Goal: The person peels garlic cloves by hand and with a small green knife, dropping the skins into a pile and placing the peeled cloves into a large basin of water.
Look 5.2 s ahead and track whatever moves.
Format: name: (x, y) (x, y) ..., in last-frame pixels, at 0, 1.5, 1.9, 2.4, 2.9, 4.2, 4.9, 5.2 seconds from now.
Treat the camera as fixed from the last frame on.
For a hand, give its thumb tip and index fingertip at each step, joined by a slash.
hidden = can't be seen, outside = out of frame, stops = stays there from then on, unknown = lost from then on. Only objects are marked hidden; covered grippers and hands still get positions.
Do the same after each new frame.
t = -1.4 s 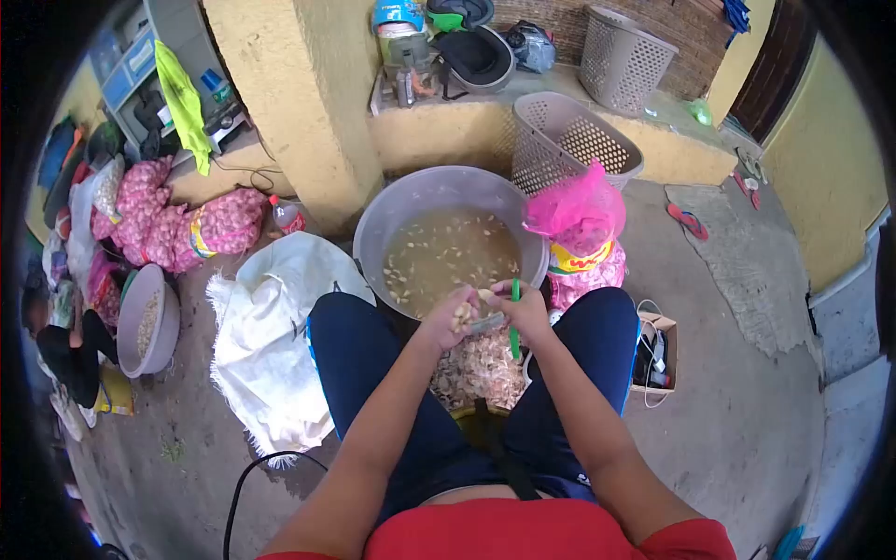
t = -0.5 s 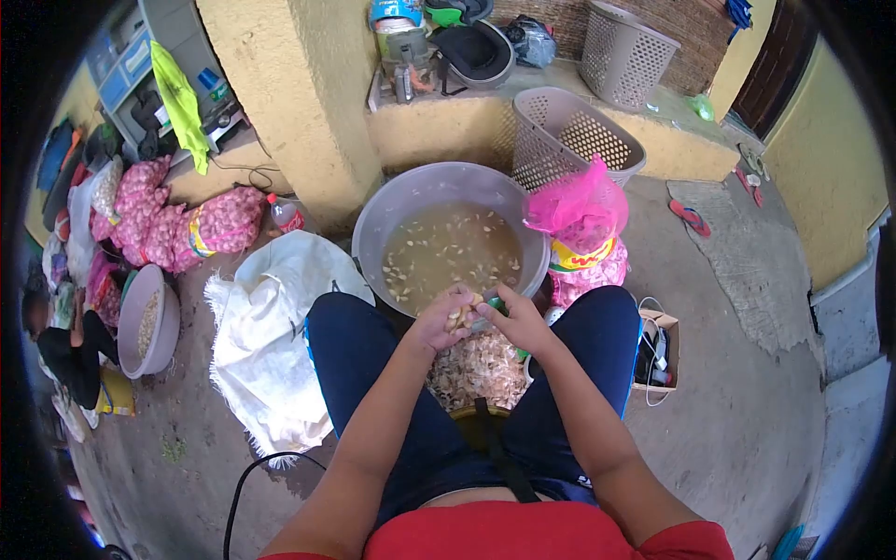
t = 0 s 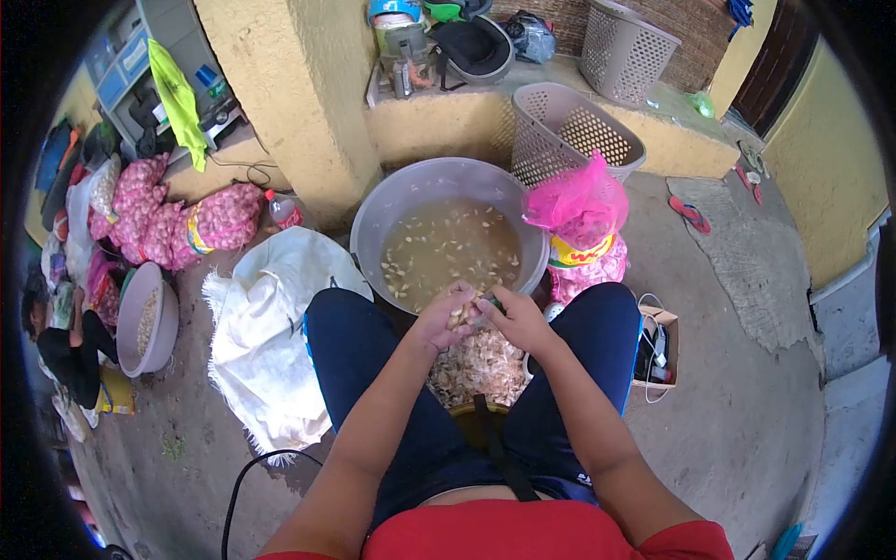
small green knife: (497, 305) (510, 327) (513, 327) (515, 327) (509, 327) (495, 306) (505, 310) (509, 314)
handful of garlic cloves: (461, 316) (466, 304) (445, 295) (454, 301) (458, 307) (457, 300) (454, 299) (450, 295)
left hand: (469, 289)/(468, 292) (489, 304)/(484, 299) (470, 292)/(467, 289) (477, 302)/(479, 297) (480, 305)/(479, 303) (473, 295)/(474, 297) stops
right hand: (483, 305)/(489, 304) (493, 293)/(491, 294) (494, 295)/(492, 301) (496, 295)/(490, 296) (492, 296)/(486, 294) (481, 306)/(486, 293) (485, 302)/(488, 289) (488, 296)/(489, 286)

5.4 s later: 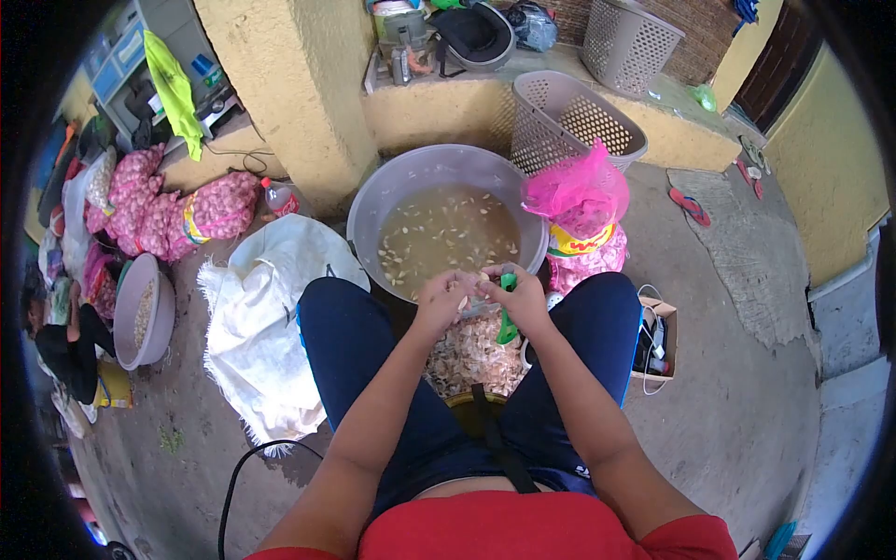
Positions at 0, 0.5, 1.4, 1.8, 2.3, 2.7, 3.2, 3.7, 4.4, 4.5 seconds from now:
small green knife: (507, 304) (506, 307) (508, 310) (508, 318) (505, 312) (510, 312) (519, 306) (557, 246) (521, 305) (515, 311)
handful of garlic cloves: (452, 288) (449, 286) (455, 292) (458, 294) (455, 289) (427, 275) (418, 275) (427, 277) (436, 286) (442, 289)
garlic clove: (482, 279) (482, 277) (483, 284) (484, 291) (477, 288) (488, 278) (512, 237) (540, 187) (486, 273) (481, 283)
left hand: (471, 280)/(473, 284) (470, 281)/(468, 283) (476, 289)/(476, 290) (479, 294)/(477, 294) (475, 288)/(473, 288) (448, 271)/(447, 272) (441, 268)/(439, 271) (449, 272)/(447, 276) (464, 286)/(464, 274) (468, 292)/(471, 278)
right hand: (485, 284)/(487, 274) (488, 282)/(486, 272) (492, 283)/(484, 277) (491, 286)/(480, 283) (479, 293)/(478, 285) (492, 279)/(484, 276) (493, 298)/(492, 296) (552, 187)/(528, 186) (492, 273)/(489, 276) (485, 285)/(484, 287)

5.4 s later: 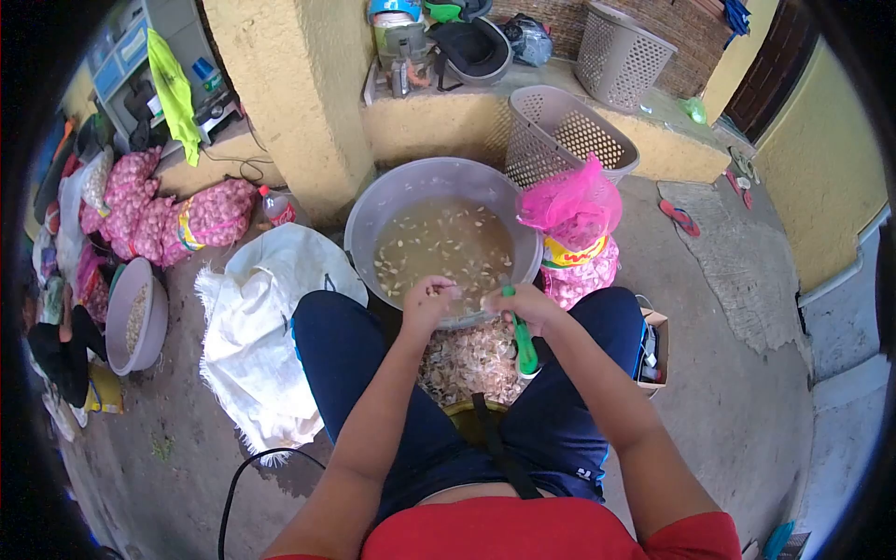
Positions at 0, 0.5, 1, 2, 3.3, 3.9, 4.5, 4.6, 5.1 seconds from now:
small green knife: (518, 325) (580, 220) (517, 318) (494, 315) (510, 324) stops
handful of garlic cloves: (431, 291) (436, 294) (458, 313) (452, 314) (462, 319) (465, 319) (464, 317) (463, 315) (460, 303)
left hand: (458, 292)/(453, 288) (462, 294)/(453, 297) (480, 319)/(479, 314) (451, 284)/(473, 293) (474, 299)/(474, 299) (475, 298)/(480, 303) (469, 294)/(477, 298) (466, 290)/(473, 295) (471, 290)/(473, 288)
right hand: (489, 305)/(490, 308) (572, 185)/(570, 187) (486, 307)/(486, 303) (486, 322)/(493, 311) (487, 298)/(489, 298) (488, 301)/(489, 303) (493, 299)/(490, 305) (494, 297)/(492, 304) (475, 309)/(481, 310)

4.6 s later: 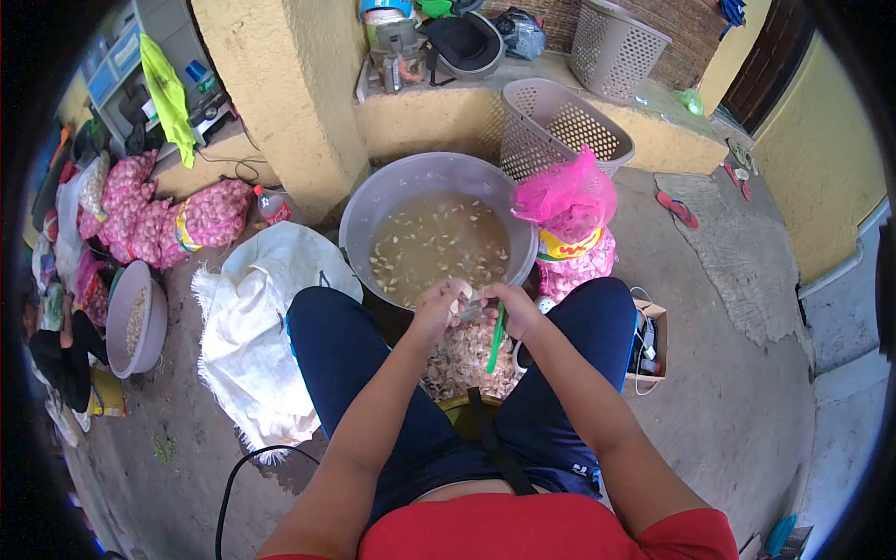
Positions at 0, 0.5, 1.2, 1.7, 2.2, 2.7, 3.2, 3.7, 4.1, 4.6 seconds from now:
small green knife: (498, 326) (497, 322) (508, 325) (500, 320) (504, 325) (505, 326) (495, 305) (479, 316) (480, 311) (523, 323)
handful of garlic cloves: (455, 309) (451, 297) (453, 304) (448, 295) (457, 312) (456, 315) (439, 299) (439, 300) (441, 302) (443, 308)
garlic clove: (465, 290) (468, 291) (466, 289) (464, 292) (470, 293) (470, 293) (447, 277) (448, 278) (452, 282) (474, 297)
left hand: (458, 284)/(465, 289) (463, 284)/(465, 282) (457, 280)/(464, 283) (463, 287)/(460, 287) (461, 284)/(469, 297) (465, 287)/(473, 297) (434, 268)/(453, 273) (437, 268)/(454, 275) (444, 273)/(452, 283) (447, 285)/(460, 295)
right hand: (486, 291)/(484, 297) (466, 303)/(473, 303) (483, 292)/(479, 296) (473, 306)/(477, 305) (480, 300)/(481, 303) (480, 299)/(480, 303) (485, 312)/(490, 306) (480, 332)/(474, 317) (474, 321)/(472, 298) (480, 309)/(485, 307)

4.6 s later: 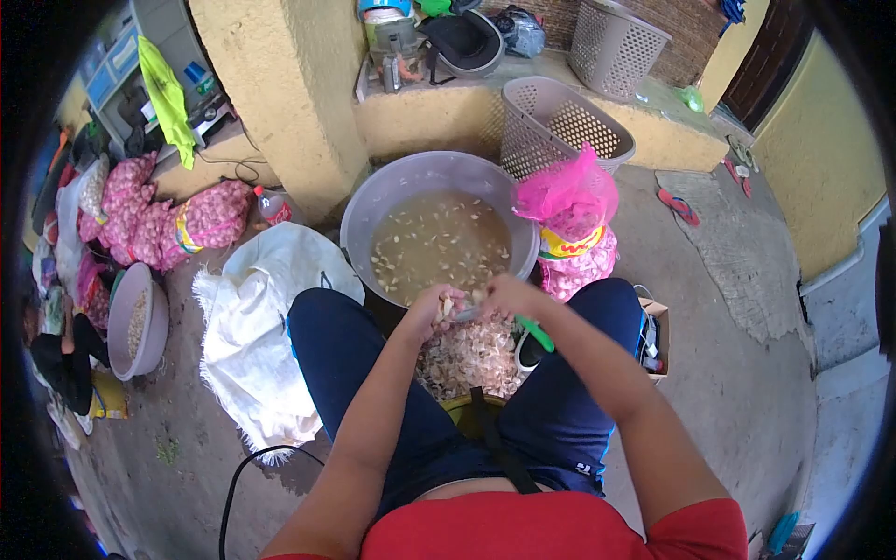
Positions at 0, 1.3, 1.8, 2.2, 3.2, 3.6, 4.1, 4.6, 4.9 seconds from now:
small green knife: (525, 322) (509, 318) (510, 316) (512, 315) (502, 301) (499, 301) (516, 309) (505, 299) (503, 301)
garlic clove: hidden hidden hidden (471, 293) (472, 283) (460, 276) (461, 278) (466, 283) (472, 289)
left hand: (449, 285)/(462, 295) (462, 285)/(479, 300) (464, 286)/(473, 293) (470, 292)/(472, 290) (460, 281)/(470, 278) (450, 276)/(460, 272) (456, 283)/(455, 271) (462, 291)/(463, 276) (467, 290)/(472, 285)
right hand: (482, 309)/(487, 307) (474, 301)/(478, 290) (480, 295)/(481, 284) (483, 298)/(485, 289) (481, 297)/(489, 291) (486, 304)/(486, 296) (498, 310)/(500, 303) (495, 288)/(490, 282) (491, 288)/(484, 284)

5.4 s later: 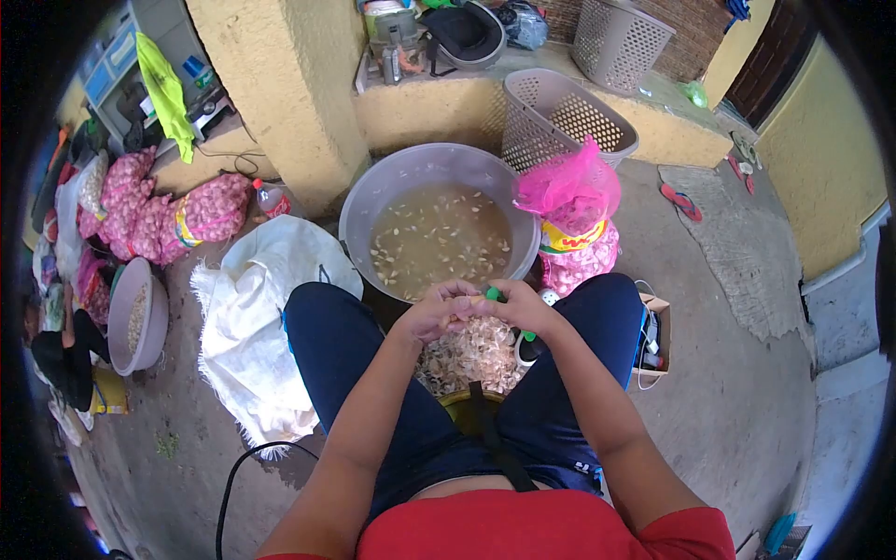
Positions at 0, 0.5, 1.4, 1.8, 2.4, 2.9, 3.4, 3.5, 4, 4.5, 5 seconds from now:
handful of garlic cloves: (448, 322) (449, 320) (453, 314) (452, 309) (453, 318) (449, 318) (442, 298) (446, 297) (454, 310) (454, 305) (450, 294)
left hand: (467, 301)/(472, 295) (467, 296)/(471, 292) (462, 294)/(467, 287) (463, 284)/(466, 280) (466, 279)/(474, 292) (461, 280)/(470, 289) (436, 263)/(458, 263) (440, 264)/(462, 264) (454, 272)/(470, 277) (470, 280)/(474, 286) (468, 287)/(471, 292)
right hand: (477, 306)/(490, 309) (476, 305)/(492, 304) (471, 301)/(487, 300) (471, 292)/(490, 297) (472, 300)/(492, 296) (465, 311)/(489, 303) (483, 293)/(490, 296) (489, 284)/(493, 293) (479, 299)/(488, 287) (476, 295)/(484, 284) (477, 294)/(487, 279)

